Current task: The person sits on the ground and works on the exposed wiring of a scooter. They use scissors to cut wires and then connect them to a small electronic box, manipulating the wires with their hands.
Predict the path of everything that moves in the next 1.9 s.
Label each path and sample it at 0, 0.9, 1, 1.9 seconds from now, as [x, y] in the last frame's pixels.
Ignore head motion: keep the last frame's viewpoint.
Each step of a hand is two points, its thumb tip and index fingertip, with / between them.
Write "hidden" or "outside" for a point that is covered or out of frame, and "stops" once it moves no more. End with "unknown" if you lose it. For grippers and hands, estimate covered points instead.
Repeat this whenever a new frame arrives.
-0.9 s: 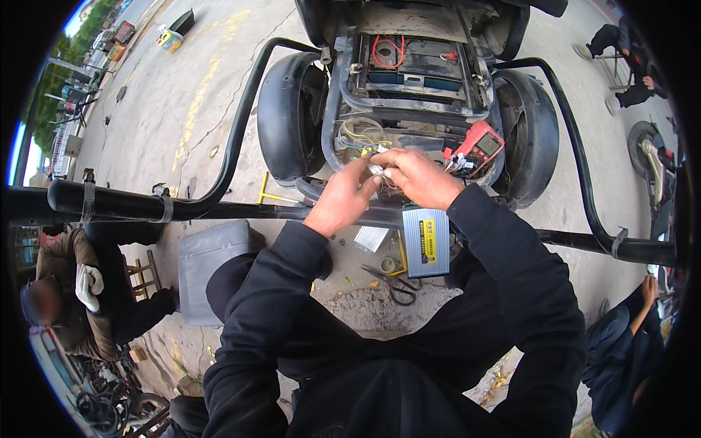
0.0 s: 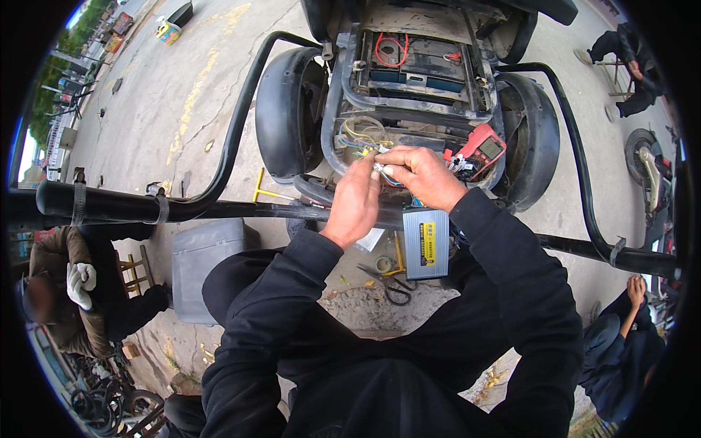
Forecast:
small white wire connector: [388, 170] [426, 142] [433, 150] hidden
left hand: [374, 172]/[373, 154] [373, 174]/[369, 153] [375, 175]/[373, 154] [381, 193]/[376, 154]
right hand: [385, 169]/[374, 159] [424, 143]/[412, 130] [431, 149]/[421, 137] [411, 164]/[401, 146]

